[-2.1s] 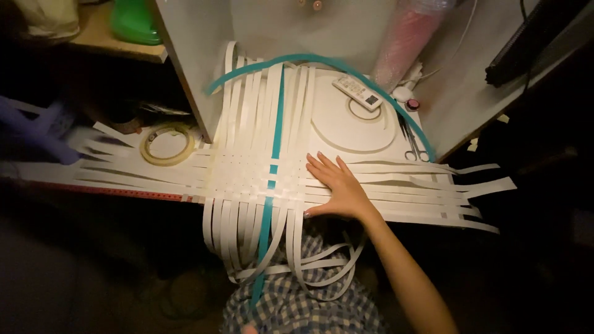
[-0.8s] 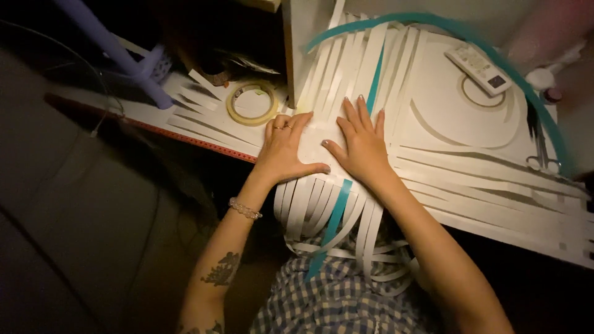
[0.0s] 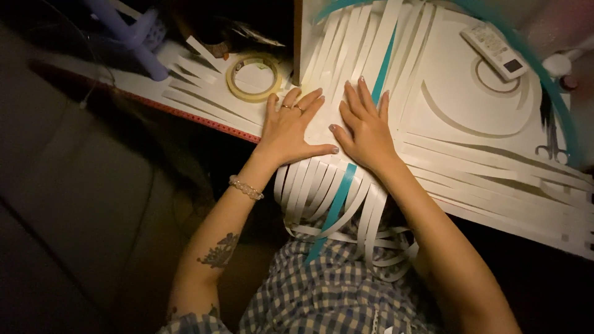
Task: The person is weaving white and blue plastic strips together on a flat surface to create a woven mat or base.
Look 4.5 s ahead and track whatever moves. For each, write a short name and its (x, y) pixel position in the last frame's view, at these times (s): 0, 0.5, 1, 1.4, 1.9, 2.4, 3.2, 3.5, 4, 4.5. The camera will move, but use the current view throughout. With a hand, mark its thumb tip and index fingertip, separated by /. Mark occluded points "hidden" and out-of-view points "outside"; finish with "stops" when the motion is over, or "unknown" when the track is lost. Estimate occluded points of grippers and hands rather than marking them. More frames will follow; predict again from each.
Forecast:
left hand: (339, 153)/(322, 101) (319, 172)/(325, 108) (309, 171)/(322, 107) (319, 179)/(326, 112) (331, 184)/(347, 112) (321, 180)/(345, 107) (314, 199)/(315, 192) (321, 204)/(313, 185) (316, 173)/(317, 171) (313, 172)/(316, 174)
right hand: (329, 125)/(338, 105) (320, 157)/(333, 107) (308, 163)/(331, 106) (332, 180)/(351, 115) (326, 174)/(350, 116) (325, 171)/(345, 105) (320, 167)/(342, 108) (332, 140)/(342, 110) (346, 120)/(336, 104) (339, 119)/(334, 104)

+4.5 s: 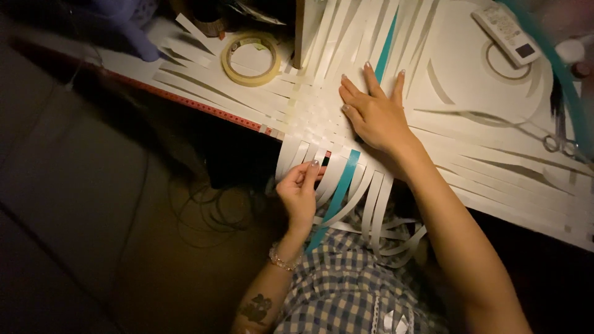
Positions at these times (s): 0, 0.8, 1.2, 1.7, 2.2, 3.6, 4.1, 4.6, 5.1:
left hand: (316, 162)/(319, 163) (319, 166)/(321, 165) (318, 166)/(319, 165) (322, 167)/(321, 163) (323, 167)/(321, 164) (386, 196)/(380, 197) (379, 190)/(375, 190) (387, 241)/(380, 209) (376, 138)/(359, 79)
right hand: (344, 106)/(339, 89) (344, 90)/(343, 80) (345, 95)/(339, 81) (341, 107)/(338, 92) (348, 96)/(348, 94) (405, 116)/(406, 99) (402, 116)/(406, 99) (408, 114)/(407, 97) (400, 109)/(407, 93)

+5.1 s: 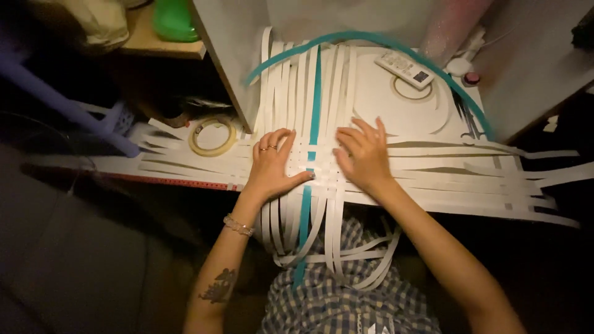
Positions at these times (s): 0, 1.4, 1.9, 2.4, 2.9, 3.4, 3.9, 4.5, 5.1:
left hand: (317, 176)/(294, 135) (293, 209)/(293, 147) (300, 204)/(295, 154) (301, 201)/(297, 158) (304, 192)/(300, 157) (304, 188)/(298, 157) (324, 191)/(319, 152) (346, 211)/(345, 145) (342, 203)/(341, 143)
right hand: (333, 149)/(334, 136) (314, 156)/(320, 149) (310, 204)/(310, 150) (331, 189)/(328, 152) (333, 205)/(341, 160) (330, 207)/(343, 150) (332, 211)/(339, 152) (337, 217)/(353, 148) (339, 209)/(348, 155)

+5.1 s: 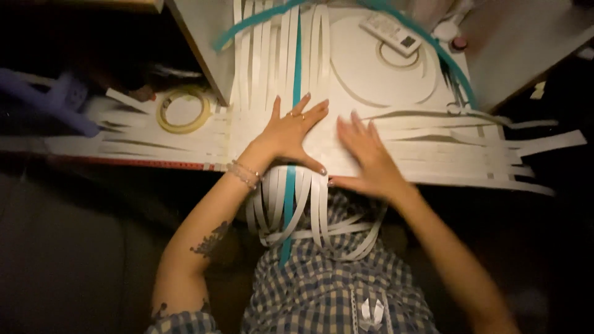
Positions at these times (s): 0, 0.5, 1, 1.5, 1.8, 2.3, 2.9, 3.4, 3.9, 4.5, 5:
long white plastic strip: (384, 106) (384, 106) (384, 106) (384, 106) (384, 106) (384, 106) (384, 106) (384, 106) (384, 106) (397, 53) (546, 117)
left hand: (330, 177)/(327, 112) (337, 108)/(325, 100) (342, 109)/(323, 69) (344, 108)/(328, 108) (335, 102)/(325, 105) (332, 100)/(318, 109) (333, 99)/(321, 107) (343, 147)/(343, 119) (344, 179)/(332, 120) (344, 179)/(331, 120) (343, 176)/(333, 112)
right hand: (327, 183)/(336, 125) (324, 188)/(323, 197) (327, 185)/(329, 202) (324, 185)/(320, 195) (322, 183)/(319, 196) (319, 184)/(324, 204) (320, 184)/(325, 202) (320, 182)/(319, 198) (356, 135)/(359, 144) (388, 54)/(389, 46) (472, 129)/(476, 136)

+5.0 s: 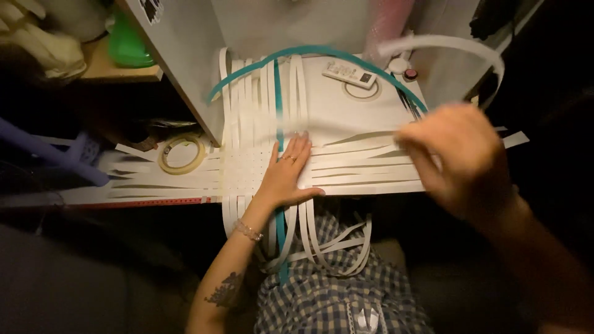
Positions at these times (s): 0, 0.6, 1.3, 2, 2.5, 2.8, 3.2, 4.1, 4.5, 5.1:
long white plastic strip: (445, 121) (480, 307) (375, 333) (374, 248) (368, 254) (360, 250) (363, 246) (356, 246) (350, 237) (351, 232)
left hand: (326, 194)/(311, 140) outside (354, 260)/(366, 242) (336, 223)/(328, 201) (326, 225)/(327, 216) (296, 205)/(298, 200) (306, 198)/(306, 184) (322, 169)/(325, 167) (321, 163)/(333, 161) (331, 158)/(339, 152)
right hand: (400, 136)/(404, 141) (502, 315)/(490, 305) (357, 281)/(352, 255) (355, 217)/(349, 219) (345, 212)/(341, 215) (342, 217)/(340, 220) (353, 207)/(348, 208) (348, 192)/(344, 199) (347, 188)/(346, 200) (341, 180)/(342, 197)

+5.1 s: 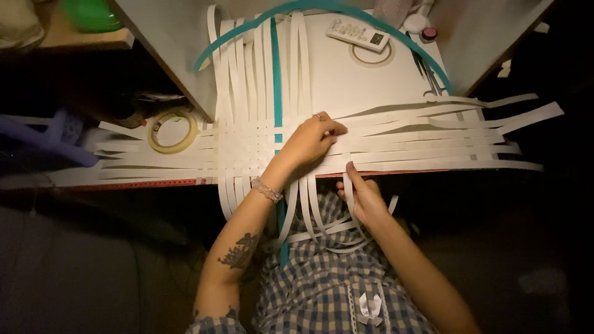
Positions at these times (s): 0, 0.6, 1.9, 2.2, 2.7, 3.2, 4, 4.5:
long white plastic strip: (354, 217) (356, 216) (354, 214) (353, 213) (351, 213) (351, 210) (369, 206) (362, 207)
left hand: (334, 139)/(343, 132) (333, 145)/(326, 136) (351, 135)/(353, 131) (359, 139)/(364, 132) (360, 146)/(353, 140) (357, 140)/(350, 136) (324, 105)/(327, 101) (332, 103)/(330, 105)
right hand: (345, 163)/(345, 180) (345, 165)/(339, 169) (340, 163)/(341, 168) (339, 158)/(342, 166) (340, 161)/(346, 171) (341, 160)/(345, 173) (370, 209)/(364, 211) (358, 189)/(351, 192)

